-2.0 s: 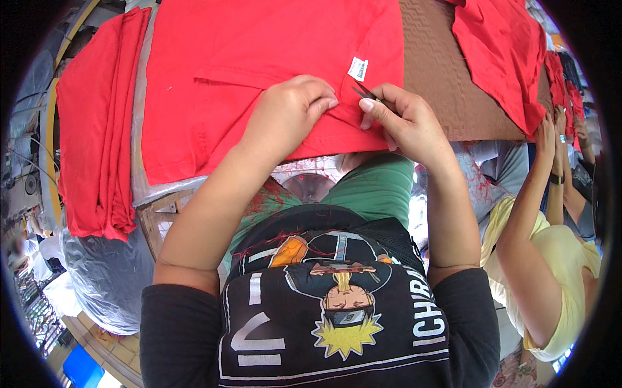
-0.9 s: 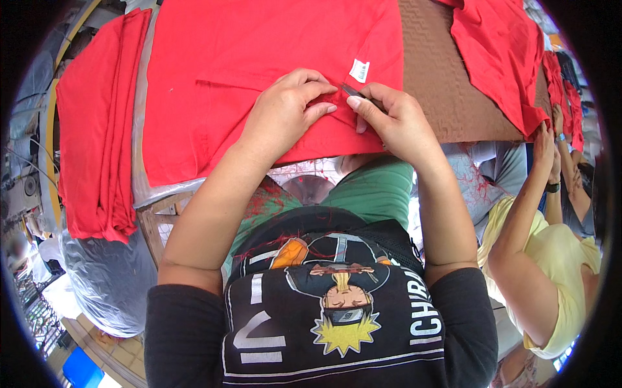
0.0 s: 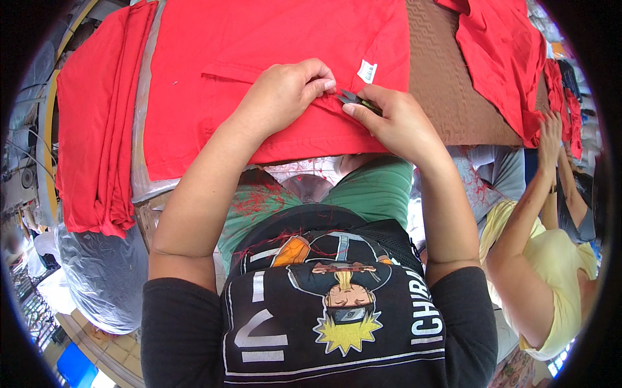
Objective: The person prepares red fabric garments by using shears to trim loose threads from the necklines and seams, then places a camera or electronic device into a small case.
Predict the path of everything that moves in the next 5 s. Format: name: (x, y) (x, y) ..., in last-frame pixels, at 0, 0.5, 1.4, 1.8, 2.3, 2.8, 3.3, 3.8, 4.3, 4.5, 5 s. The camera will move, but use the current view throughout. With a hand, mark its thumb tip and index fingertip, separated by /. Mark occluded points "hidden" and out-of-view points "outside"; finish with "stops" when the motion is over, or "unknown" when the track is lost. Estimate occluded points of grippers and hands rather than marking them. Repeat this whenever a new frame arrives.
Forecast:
red sleeveless shirt: (277, 50) (276, 49) (276, 47) (275, 46) (276, 49) (278, 47) (283, 50) (282, 47) (283, 46) (284, 42) (277, 32)
small thread snips: (362, 101) (361, 92) (357, 101) (354, 103) (355, 99) (358, 102) (376, 87) (369, 96) (388, 123) (384, 129) (423, 117)
left hand: (326, 83)/(323, 81) (324, 105)/(318, 87) (318, 89)/(317, 88) (319, 98)/(317, 103) (321, 100)/(322, 86) (314, 87)/(310, 82) (304, 144)/(305, 139) (331, 107)/(318, 99) (294, 109)/(305, 89) (294, 94)/(304, 77) (287, 58)/(282, 55)
right hand: (348, 109)/(361, 111) (351, 98)/(360, 104) (347, 108)/(356, 110) (345, 108)/(355, 106) (346, 105)/(353, 111) (347, 109)/(354, 111) (364, 95)/(378, 95) (356, 101)/(367, 103) (373, 129)/(381, 109) (382, 135)/(383, 117) (402, 111)/(398, 112)

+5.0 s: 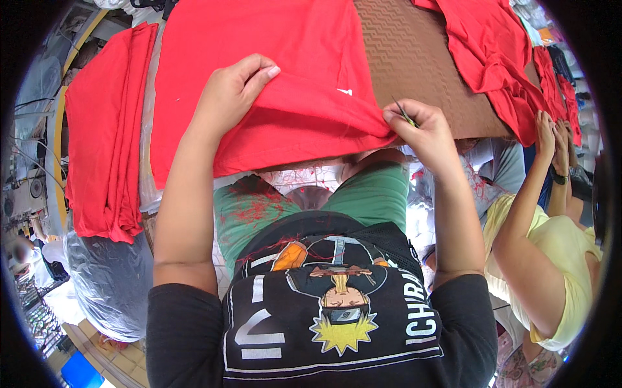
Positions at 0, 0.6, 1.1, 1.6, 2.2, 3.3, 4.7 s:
small thread snips: (406, 116) (396, 110) (395, 107) (372, 114) (375, 109) (387, 110) (367, 100)
left hand: (274, 73)/(271, 71) (359, 113)/(353, 93) (345, 92)/(344, 94) (347, 92)/(346, 95) (340, 128)/(331, 113) (359, 125)/(361, 115) (322, 89)/(320, 90)
right hand: (384, 113)/(383, 115) (378, 107)/(375, 110) (384, 104)/(388, 100) (367, 119)/(369, 107) (371, 113)/(370, 103) (380, 113)/(378, 105) (357, 103)/(357, 95)

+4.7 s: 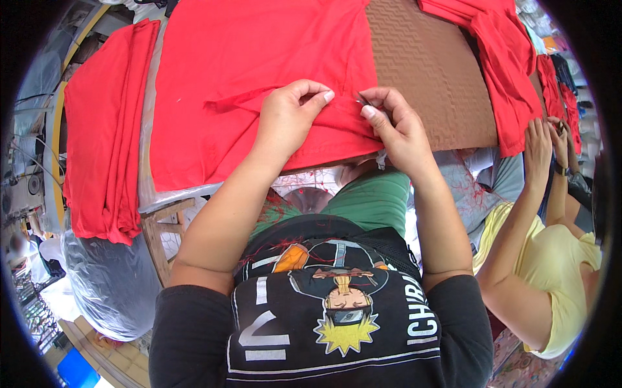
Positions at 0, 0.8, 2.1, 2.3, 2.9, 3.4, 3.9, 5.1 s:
red sleeveless shirt: (266, 58) (264, 56) (265, 65) (264, 65) (256, 47) (290, 56) (272, 61) (274, 58)
small thread snips: (373, 108) (353, 111) (376, 177) (377, 152) (315, 141) (469, 102) (389, 82) (290, 120)
left hand: (328, 94)/(326, 95) (329, 89)/(328, 89) (258, 141)/(262, 132) (270, 143)/(276, 126) (275, 126)/(281, 101) (237, 178)/(243, 167) (259, 133)/(246, 111) (232, 97)/(236, 94)
right hand: (363, 111)/(363, 101) (349, 114)/(353, 107) (374, 182)/(370, 166) (363, 155)/(363, 142) (312, 148)/(317, 99) (464, 98)/(467, 79) (379, 90)/(372, 62) (287, 127)/(285, 113)

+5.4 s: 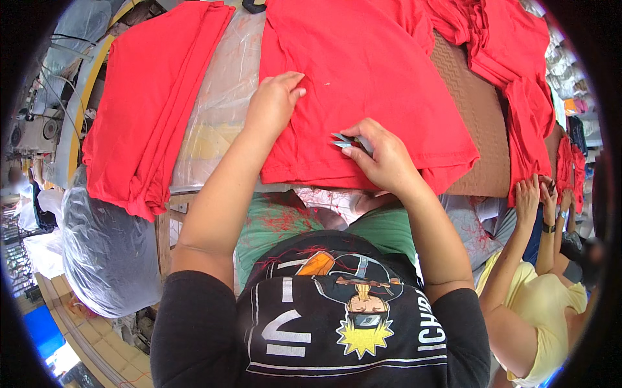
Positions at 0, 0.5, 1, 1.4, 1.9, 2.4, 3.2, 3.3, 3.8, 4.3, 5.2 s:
red sleeveless shirt: (348, 80) (351, 79) (351, 72) (342, 79) (372, 63) (373, 73) (358, 87) (357, 87) (358, 90) (357, 90) (361, 94)
small thread snips: (352, 143) (354, 142) (362, 138) (393, 121) (354, 168) (456, 125) (340, 137) (338, 138) (339, 139) (339, 142) (494, 123)
left hand: (304, 87)/(302, 75) (319, 77)/(315, 69) (317, 86)/(312, 81) (228, 222)/(238, 189) (304, 158)/(301, 147) (290, 114)/(290, 109) (307, 136)/(310, 126) (303, 135)/(304, 127) (311, 156)/(308, 142) (304, 146)/(300, 141) (302, 120)/(302, 95)
right hand: (348, 151)/(350, 135) (349, 151)/(352, 136) (353, 145)/(353, 129) (387, 128)/(386, 112) (343, 180)/(351, 152) (432, 131)/(433, 127) (337, 141)/(340, 133) (334, 144)/(337, 135) (336, 144)/(338, 135) (336, 150)/(338, 138) (484, 116)/(489, 102)

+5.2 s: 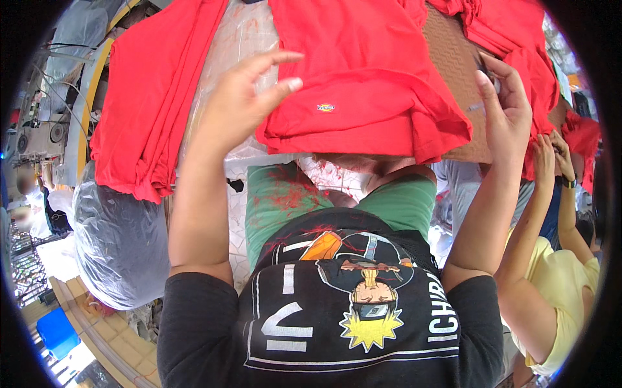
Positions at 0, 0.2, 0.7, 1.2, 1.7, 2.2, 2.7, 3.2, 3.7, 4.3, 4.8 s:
red sleeveless shirt: (352, 58) (354, 49) (277, 14) (269, 25) (306, 36) (298, 46) (303, 48) (305, 48) (312, 44) (306, 49) (303, 53)
small thread snips: (491, 78) (518, 81) (457, 46) outside (458, 83) (404, 87) (432, 105) (427, 104) (423, 117) (445, 103) (423, 120)
left hand: (296, 87)/(295, 64) (252, 70)/(250, 63) (192, 63)/(181, 54) (288, 117)/(289, 91) (198, 105)/(201, 93) (373, 82)/(382, 61) (378, 99)/(376, 84) (389, 113)/(391, 93) (399, 114)/(403, 107) (397, 111)/(391, 108) (393, 109)/(388, 110)
right hand: (479, 71)/(482, 58) (513, 79)/(515, 67) (446, 38)/(442, 36) outside (439, 78)/(432, 75) (395, 89)/(397, 81) (410, 102)/(407, 95) (407, 102)/(403, 104) (413, 117)/(414, 115) (432, 104)/(436, 88) (417, 126)/(419, 118)

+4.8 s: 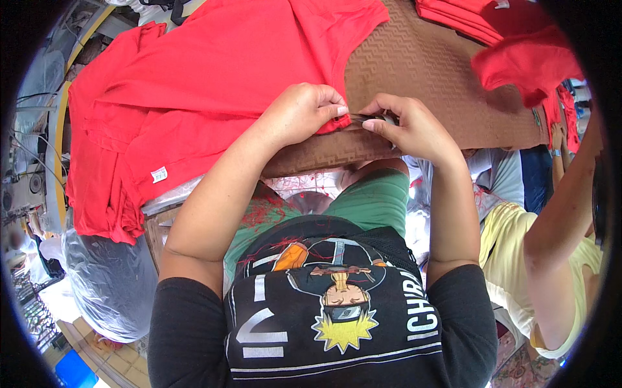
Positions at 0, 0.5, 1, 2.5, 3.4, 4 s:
small thread snips: (374, 118) (367, 120) (367, 117) (366, 129) (338, 147) (342, 119)
left hand: (341, 111)/(337, 112) (345, 112)/(339, 108) (342, 107)/(338, 106) (307, 153)/(304, 146) (311, 163)/(310, 155) (278, 113)/(291, 108)
right hand: (368, 126)/(371, 116) (363, 127)/(364, 118) (359, 124)/(362, 112) (356, 139)/(361, 114) (338, 153)/(339, 141) (340, 129)/(343, 114)

